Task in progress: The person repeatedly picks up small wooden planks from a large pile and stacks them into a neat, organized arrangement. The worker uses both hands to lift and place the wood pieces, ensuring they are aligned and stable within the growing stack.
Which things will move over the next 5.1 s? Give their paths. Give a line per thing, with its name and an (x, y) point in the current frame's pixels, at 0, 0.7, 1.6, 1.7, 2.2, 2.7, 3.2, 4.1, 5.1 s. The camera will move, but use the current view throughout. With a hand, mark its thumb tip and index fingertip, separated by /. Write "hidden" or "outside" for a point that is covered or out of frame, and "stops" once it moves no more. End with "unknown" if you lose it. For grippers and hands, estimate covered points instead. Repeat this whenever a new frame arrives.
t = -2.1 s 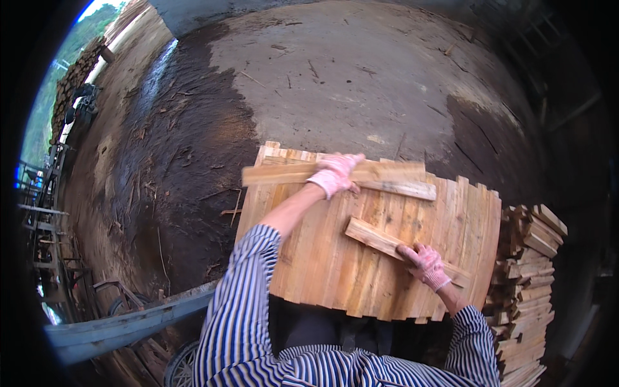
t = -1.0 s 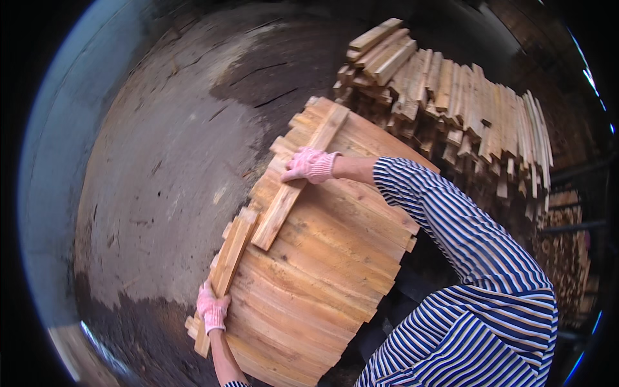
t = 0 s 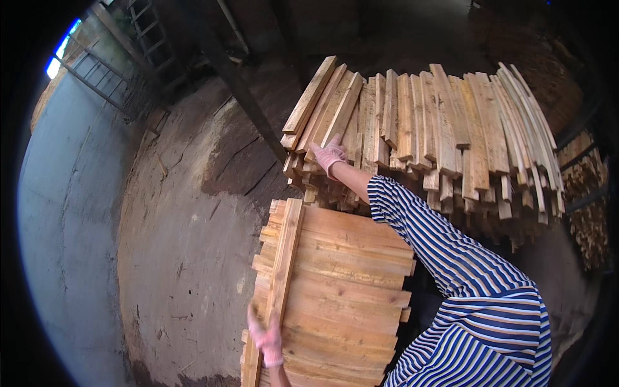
narrow tan wooden planks: hidden hidden (367, 93) (381, 119) (330, 239) outside outside outside hidden
pair of pale wooden planks: (340, 114) (379, 108) (394, 112) (386, 124) (354, 220) (289, 377) (255, 364) (378, 295) (380, 289)
left hand: (275, 313)/(249, 303) (373, 156)/(370, 149) (372, 127)/(367, 137) (398, 156)/(390, 166) (359, 280)/(347, 260) (313, 380)/(297, 371) outside outside (457, 135)/(429, 127)
right hand: (312, 144)/(341, 135) (376, 145)/(373, 143) (399, 161)/(401, 143) (401, 173)/(393, 164) (422, 331)/(412, 279) outside/(291, 376) (336, 366)/(297, 348) (378, 296)/(372, 296) (478, 173)/(456, 181)

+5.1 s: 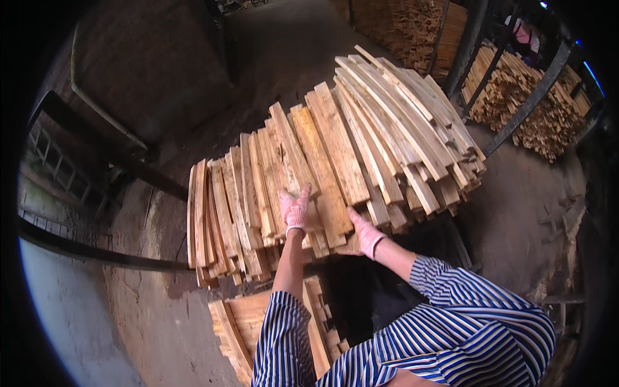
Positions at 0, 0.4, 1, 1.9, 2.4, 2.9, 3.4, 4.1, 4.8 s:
bundle of tan and yellow planks: (311, 174) (298, 168) (313, 206) outside outside outside outside hidden hidden
thick bundle of wooden planks: hidden hidden hidden hidden hidden hidden hidden (276, 197) (281, 179)
left hand: (309, 187)/(285, 189) (282, 178)/(292, 175) (307, 230)/(305, 229) outside outside outside outside (296, 356)/(279, 356) (270, 223)/(288, 226)
right hand: (347, 208)/(336, 220) (299, 221)/(300, 228) (327, 222)/(320, 224) outside outside outside outside (376, 275)/(384, 250) (281, 215)/(309, 195)

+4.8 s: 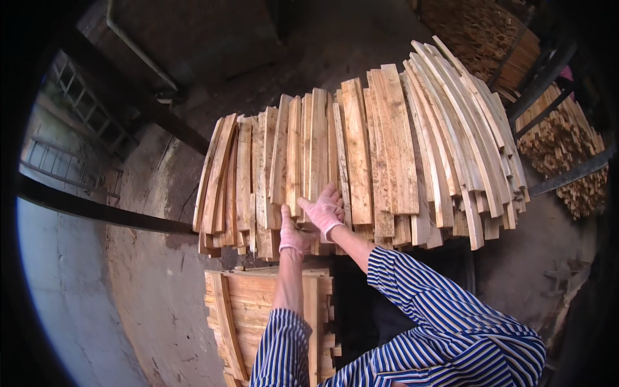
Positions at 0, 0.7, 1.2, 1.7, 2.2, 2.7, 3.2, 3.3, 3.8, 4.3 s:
thick bundle of wooden planks: (309, 160) (300, 145) (314, 149) (320, 238) (300, 317) outside (197, 383) (191, 380) (267, 355) (263, 348)
left hand: (284, 205)/(303, 211) (279, 182)/(289, 185) (291, 179)/(298, 180) (277, 254)/(301, 258) (301, 330)/(299, 311) outside outside outside (263, 374)/(256, 374) (253, 267)/(248, 260)
right hand: (300, 201)/(336, 183) (307, 172)/(336, 171) (318, 178)/(344, 183) (346, 232)/(334, 231) (326, 312)/(312, 305) outside/(223, 382) outside/(227, 370) outside/(223, 371) (263, 369)/(256, 335) (249, 198)/(274, 163)

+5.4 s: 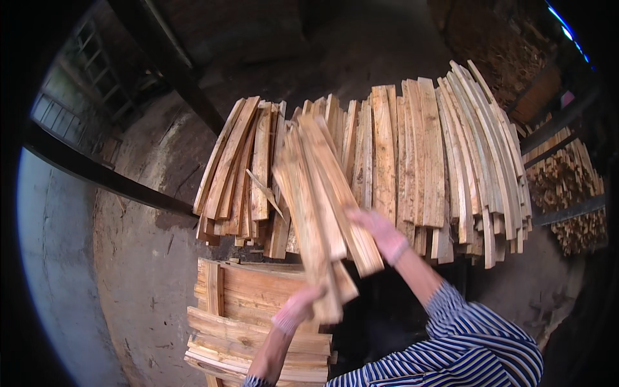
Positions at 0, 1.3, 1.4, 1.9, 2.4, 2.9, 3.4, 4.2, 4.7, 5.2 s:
bundle of wide wooden planks: (319, 213) outside outside outside (248, 375) (237, 386) outside hidden hidden hidden
left hand: (318, 270)/(323, 262) outside outside outside (237, 377)/(240, 367) (226, 378)/(235, 368) outside/(231, 384) outside outside outside
right hand: (345, 214)/(338, 209) outside outside outside/(217, 380) (245, 356)/(227, 328) outside/(247, 374) (271, 329)/(248, 308) outside outside outside

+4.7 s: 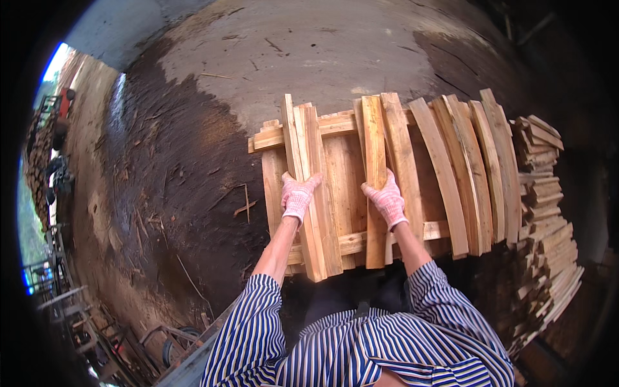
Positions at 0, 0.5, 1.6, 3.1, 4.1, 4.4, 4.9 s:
yellowish wooden plank: (375, 182) (380, 181) (377, 181) (310, 189) stops
flat pinkish wooden plank: (444, 176) (444, 176) (444, 176) (439, 176) (391, 182) (350, 189) (350, 189)
narrow wooden plank: hidden hidden hidden (473, 183) (473, 183) (473, 183) (477, 169)
left hand: (318, 177)/(283, 174) (298, 187)/(268, 185) (285, 181)/(268, 168) (272, 183)/(260, 165) (279, 185)/(266, 169) (270, 189)/(256, 172) (277, 186)/(266, 167)
right hand: (359, 188)/(387, 168) (312, 206)/(328, 175) (364, 191)/(383, 164) (436, 168)/(439, 157) (383, 192)/(393, 162) (375, 178)/(393, 149) (464, 176)/(482, 152)

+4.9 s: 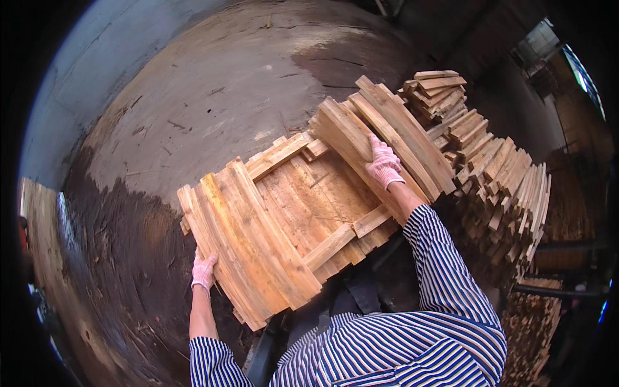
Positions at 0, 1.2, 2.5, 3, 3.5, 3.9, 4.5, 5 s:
narrow wooden plank: (368, 155) (286, 221) stops
narrow wooden plank: hidden (378, 158) (294, 214) stops
pale wooden plank: hidden (395, 152) (376, 148) (304, 202) stops
tan wooden plank: hidden hidden hidden (395, 148) (397, 143) (398, 144) (318, 202) (323, 200)
right hand: (368, 165)/(374, 135) (372, 162)/(375, 148) (376, 163)/(386, 134) (298, 220)/(307, 185) (393, 154)/(398, 134) (398, 157)/(401, 129) (312, 196)/(318, 180) (395, 156)/(399, 137)

